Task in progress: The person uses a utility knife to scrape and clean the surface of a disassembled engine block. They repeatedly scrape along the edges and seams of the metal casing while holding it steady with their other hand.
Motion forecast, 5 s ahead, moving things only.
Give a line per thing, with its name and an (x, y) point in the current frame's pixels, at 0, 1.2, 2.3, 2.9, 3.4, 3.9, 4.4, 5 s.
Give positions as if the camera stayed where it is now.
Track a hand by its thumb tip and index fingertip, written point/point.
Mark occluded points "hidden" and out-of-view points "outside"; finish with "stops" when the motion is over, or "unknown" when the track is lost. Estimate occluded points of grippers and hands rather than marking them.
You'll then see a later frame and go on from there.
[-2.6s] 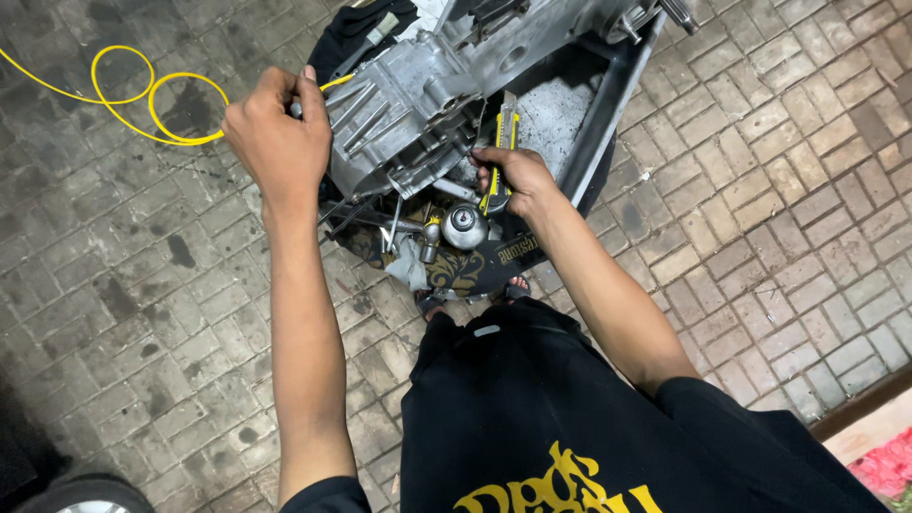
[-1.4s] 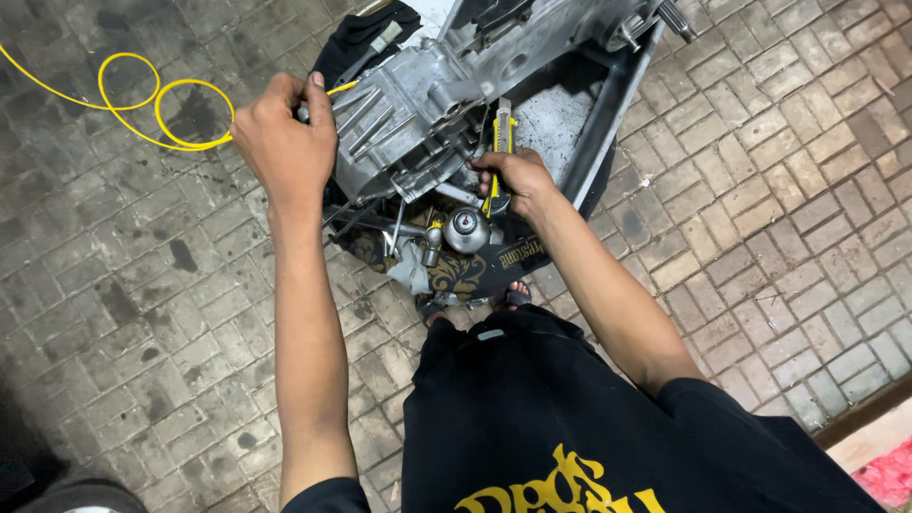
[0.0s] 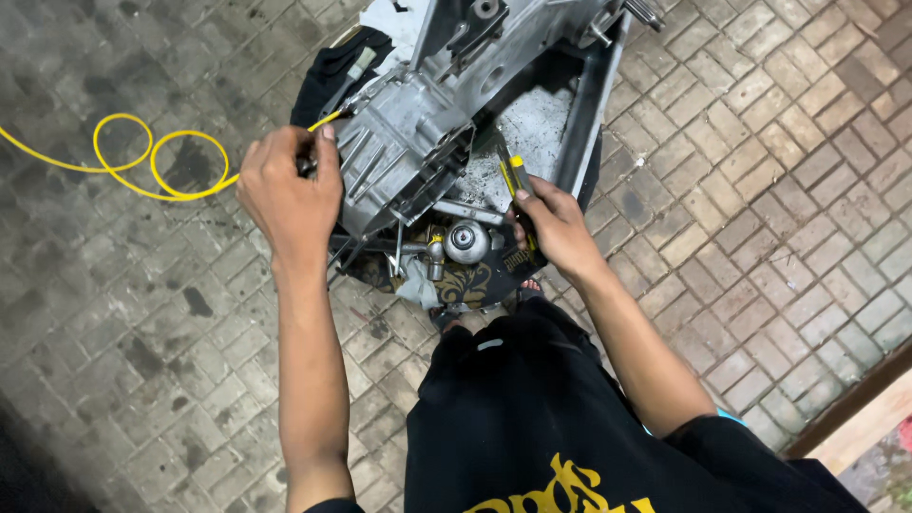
yellow and black utility knife: (519, 194) (521, 167) (529, 192) (504, 176) (494, 183) (513, 198) (509, 177) (524, 128)
grey metal engine casing: (473, 83) (489, 80) (495, 79) (493, 82) (493, 80) (496, 79) (502, 76) (502, 84)
left hand: (323, 130)/(311, 146) (449, 123)/(421, 89) (439, 135)/(432, 132) (409, 112)/(404, 126) (388, 101)/(388, 115) (405, 109)/(401, 108) (448, 98)/(401, 80) (441, 100)/(406, 88)
right hand: (521, 193)/(507, 193) (523, 190)/(528, 147) (526, 209)/(518, 174) (500, 194)/(499, 157) (499, 198)/(481, 191) (512, 180)/(488, 198) (509, 199)/(507, 153) (540, 131)/(521, 131)

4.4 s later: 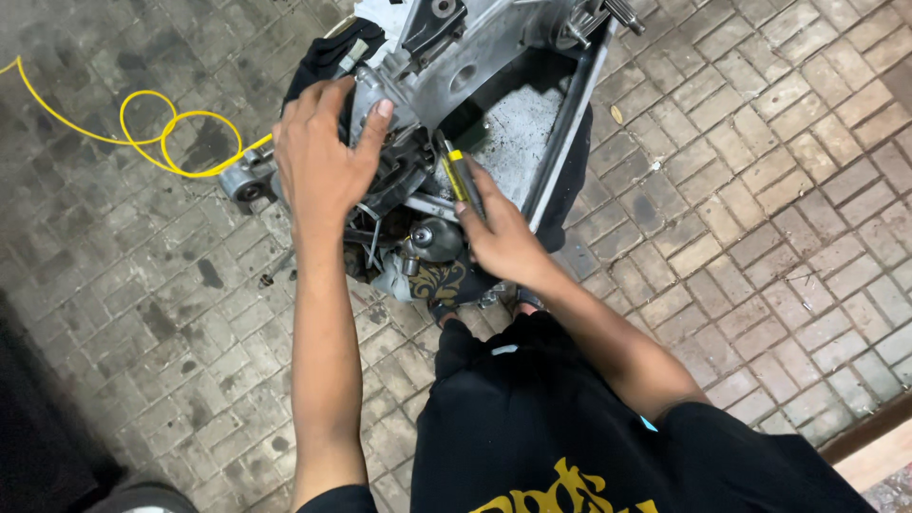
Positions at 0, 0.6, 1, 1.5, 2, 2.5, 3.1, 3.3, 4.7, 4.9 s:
yellow and black utility knife: (462, 182) (484, 133) (478, 115) (473, 113) (480, 127) (477, 159) (471, 171) (473, 175) (479, 201) (477, 194)
right hand: (459, 205)/(463, 158) (499, 138)/(483, 136) (459, 130)/(487, 107) (457, 129)/(484, 108) (468, 142)/(492, 122) (487, 174)/(461, 153) (467, 187)/(457, 136) (469, 193)/(458, 146) (472, 208)/(460, 199) (468, 198)/(459, 175)

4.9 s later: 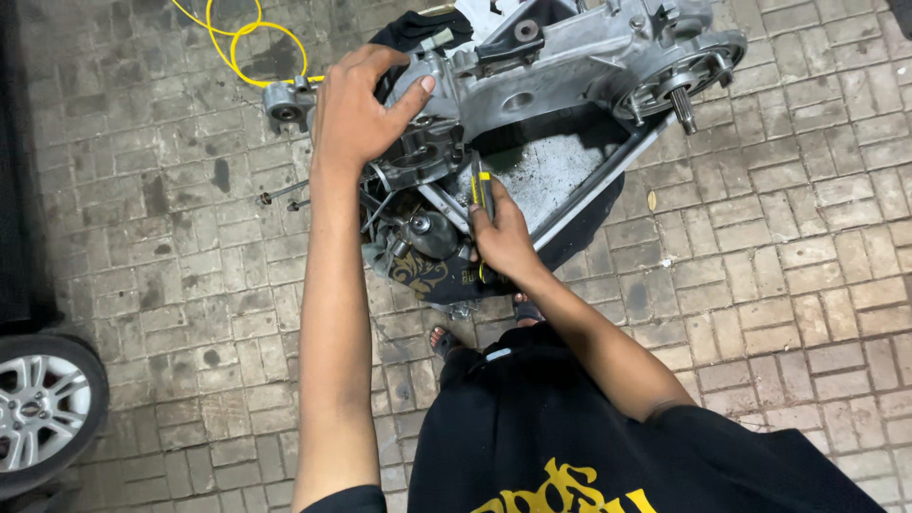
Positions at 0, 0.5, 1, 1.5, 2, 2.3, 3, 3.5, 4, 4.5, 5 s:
yellow and black utility knife: (483, 207) (477, 208) (473, 214) (474, 219) (476, 225) (476, 234) (483, 226) (484, 224) (469, 227) (473, 228) (499, 230)
right hand: (473, 206)/(475, 183) (470, 209)/(469, 187) (467, 208)/(461, 197) (468, 207)/(465, 200) (469, 210)/(469, 207) (466, 217)/(462, 221) (476, 212)/(474, 209) (474, 207)/(454, 205) (461, 208)/(447, 204) (463, 213)/(453, 215) (488, 218)/(480, 214)

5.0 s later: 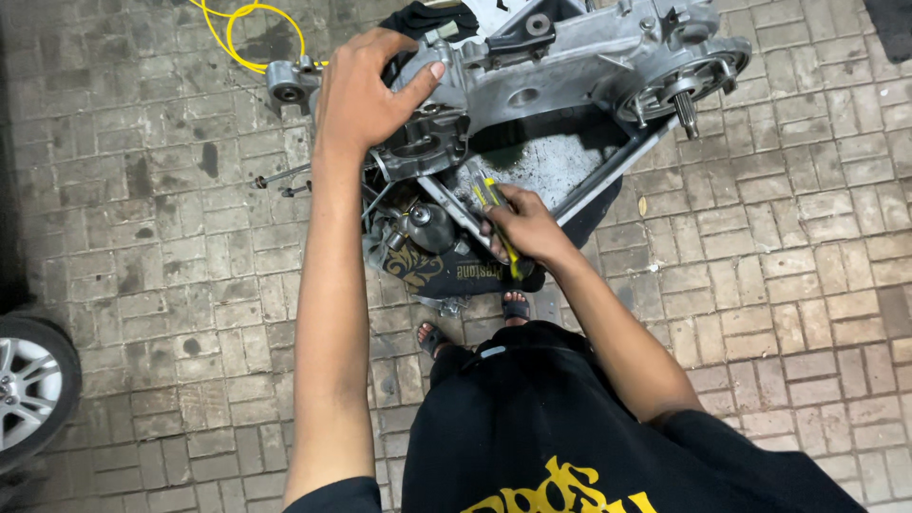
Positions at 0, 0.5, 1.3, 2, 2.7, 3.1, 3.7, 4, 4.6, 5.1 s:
yellow and black utility knife: (497, 221) (497, 190) (499, 176) (501, 177) (503, 164) (536, 164) (506, 159) (507, 157) (500, 165) (501, 162)
grey metal engine casing: (507, 88) (507, 87) (505, 86) (508, 85) (504, 84) (503, 74) (505, 79) (507, 80) (513, 75) (523, 76)
right hand: (488, 208)/(479, 204) (483, 198)/(486, 166) (487, 185)/(486, 157) (488, 186)/(488, 161) (492, 177)/(486, 153) (529, 182)/(524, 162) (495, 172)/(483, 150) (497, 169)/(485, 150) (481, 179)/(485, 181) (464, 180)/(492, 186)

